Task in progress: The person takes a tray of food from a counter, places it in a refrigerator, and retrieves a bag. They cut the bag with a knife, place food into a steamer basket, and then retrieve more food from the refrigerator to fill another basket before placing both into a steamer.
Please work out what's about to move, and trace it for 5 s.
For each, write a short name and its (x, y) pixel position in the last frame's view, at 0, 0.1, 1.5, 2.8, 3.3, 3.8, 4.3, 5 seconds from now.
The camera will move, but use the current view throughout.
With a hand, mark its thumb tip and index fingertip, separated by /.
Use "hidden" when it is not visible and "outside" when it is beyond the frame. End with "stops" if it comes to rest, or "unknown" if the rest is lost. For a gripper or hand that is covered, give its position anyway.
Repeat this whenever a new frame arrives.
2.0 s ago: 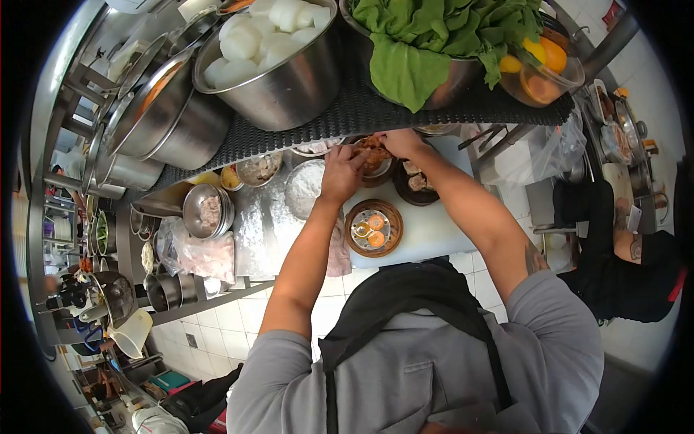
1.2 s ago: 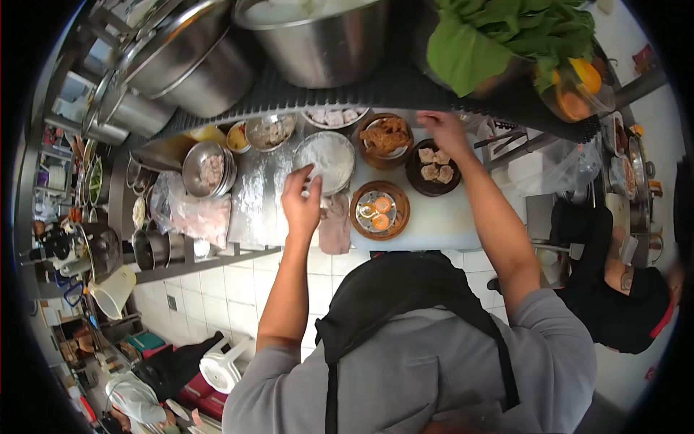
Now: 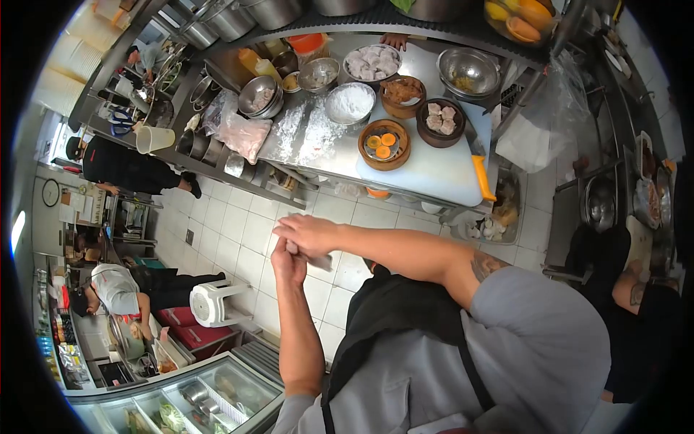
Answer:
pink cloth: (314, 256) (319, 255) (340, 150) stops
left hand: (282, 234)/(290, 222) (289, 234)/(295, 224) (229, 289)/(226, 290) (248, 239)/(246, 239) (249, 262)/(248, 264) (256, 290)/(256, 293) (252, 280)/(251, 283) (264, 278)/(264, 279)
right hand: (297, 247)/(277, 230) (301, 240)/(282, 225) (287, 78)/(289, 79) (406, 77)/(411, 77) (306, 66)/(308, 65) (295, 77)/(298, 74) (294, 71)/(298, 67) (329, 53)/(334, 57)

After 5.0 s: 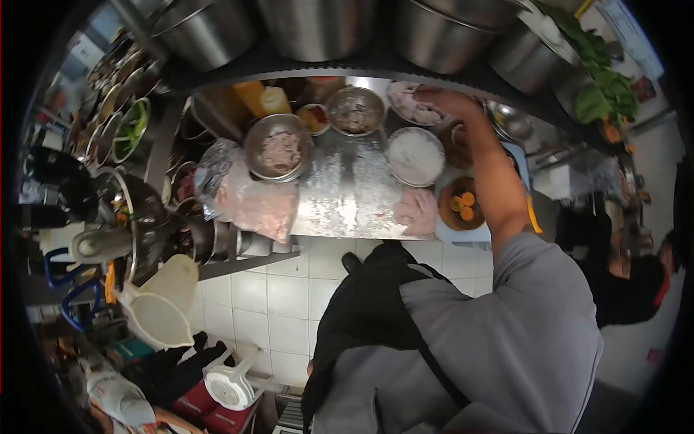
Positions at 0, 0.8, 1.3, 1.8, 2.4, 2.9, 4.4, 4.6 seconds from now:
pink cloth: (418, 212) (418, 212) (418, 212) (418, 212) (418, 212) (419, 209) (592, 233) (592, 233)
light bamboo steamer basket with carrot slices: (462, 204) (462, 204) (462, 204) (462, 204) (462, 204) (484, 213) (475, 206) (475, 206)
left hand: (320, 358)/(315, 357) (309, 346)/(305, 347) (325, 368)/(324, 370) (297, 337)/(294, 337) (350, 283)/(340, 274) (423, 231)/(417, 225) (631, 141)/(626, 137) (625, 148)/(626, 145)
right hand: (416, 98)/(414, 100) (381, 114)/(382, 113) (323, 114)/(324, 112) (478, 127)/(475, 126) (432, 206)/(433, 200) (514, 239)/(510, 236) (630, 152)/(625, 142) (619, 150)/(621, 135)

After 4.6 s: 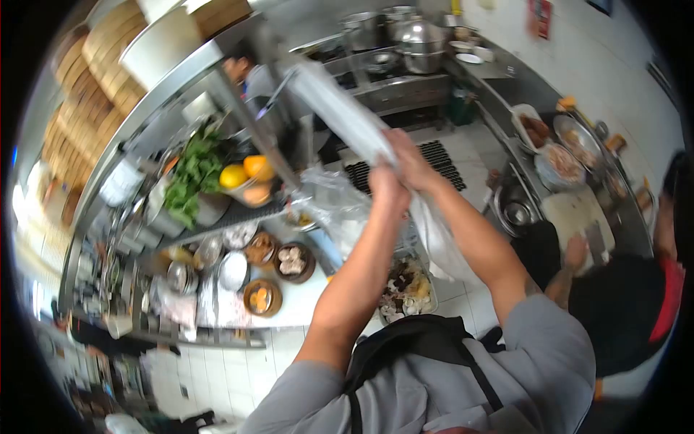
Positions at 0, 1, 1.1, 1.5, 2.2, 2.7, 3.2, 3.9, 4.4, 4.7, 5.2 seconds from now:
left hand: (382, 151)/(395, 142) outside outside unknown
right hand: (391, 157)/(383, 137) (391, 251)/(398, 249) (369, 293)/(375, 290) (305, 385)/(308, 383) unknown

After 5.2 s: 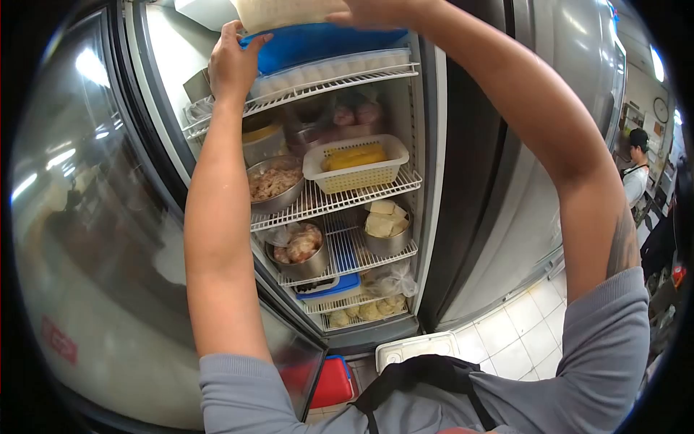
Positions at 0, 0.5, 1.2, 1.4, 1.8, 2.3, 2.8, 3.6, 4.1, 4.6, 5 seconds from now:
large white perforated plastic basket: (298, 11) (309, 16) hidden hidden hidden hidden hidden hidden (318, 37) hidden hidden
blue container lid: (323, 44) (309, 43) (310, 44) (305, 49) (305, 47) (301, 53) (296, 52) (294, 48) (331, 61) hidden hidden
handful of white dumplings: hidden hidden hidden hidden hidden hidden hidden hidden (453, 99) (522, 244) (587, 320)
left hand: (269, 34)/(241, 26) (271, 28)/(242, 21) (271, 34)/(245, 29) (269, 36)/(246, 29) (265, 37)/(244, 28) (260, 34)/(237, 35) (259, 34)/(236, 37) (265, 35)/(241, 39) (274, 75)/(257, 69) (465, 215)/(459, 205) (570, 314)/(567, 314)
right hand: (339, 25)/outside (339, 58)/(348, 33) (326, 60)/(334, 29) (325, 58)/(335, 34) (333, 37)/(337, 38) (350, 53)/(356, 53) (345, 47)/(346, 43) (345, 45)/(332, 32) (469, 70)/(449, 71) (533, 222)/(524, 226) (594, 304)/(588, 308)

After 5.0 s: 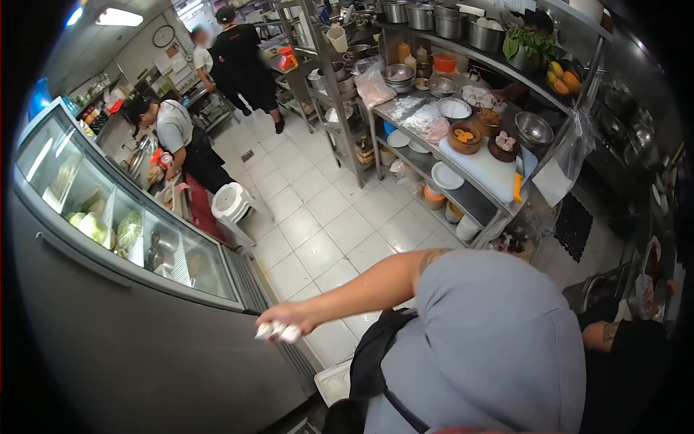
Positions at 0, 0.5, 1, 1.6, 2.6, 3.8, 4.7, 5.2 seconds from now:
handful of white dumplings: (278, 332) (359, 268) (355, 277) (428, 261) (466, 169) (466, 128) stops
left hand: (272, 342)/(273, 340) (264, 344)/(263, 342) (265, 351)/(262, 348) (288, 357)/(285, 355) (457, 155)/(457, 154) (460, 126)/(468, 116) (461, 121)/(463, 115) (452, 120)/(452, 117)
right hand: (257, 323)/(261, 335) (343, 259)/(343, 268) (340, 266)/(338, 276) (422, 243)/(416, 252) (462, 150)/(458, 158) (467, 129)/(474, 125) (476, 120)/(474, 119) (475, 121)/(476, 125)

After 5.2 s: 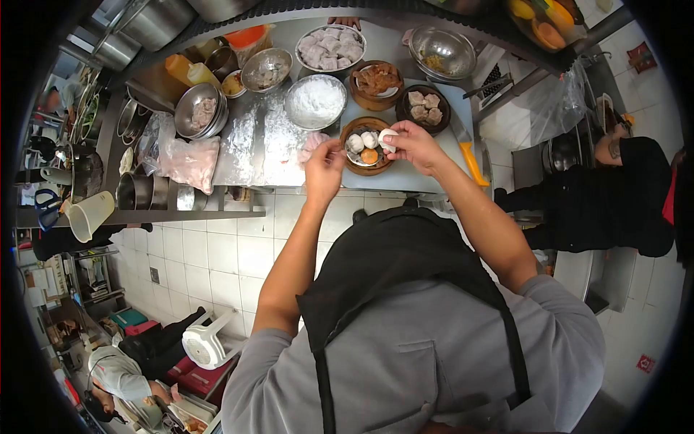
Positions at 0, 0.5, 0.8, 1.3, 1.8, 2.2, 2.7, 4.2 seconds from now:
dark steamer basket of pork dumplings: (423, 110) (423, 110) (423, 110) (423, 110) (423, 110) (423, 110) (424, 111) (435, 149)
left hand: (345, 154)/(339, 142) (365, 150)/(368, 140) (341, 142)/(333, 131) (353, 155)/(352, 135) (370, 159)/(362, 135) (345, 157)/(333, 145) (347, 147)/(339, 144) (349, 129)/(335, 135)
right hand: (387, 135)/(386, 133) (379, 156)/(374, 137) (383, 159)/(380, 145) (378, 159)/(372, 147) (381, 145)/(366, 135) (422, 132)/(424, 122) (435, 123)/(441, 128) (453, 164)/(453, 160)

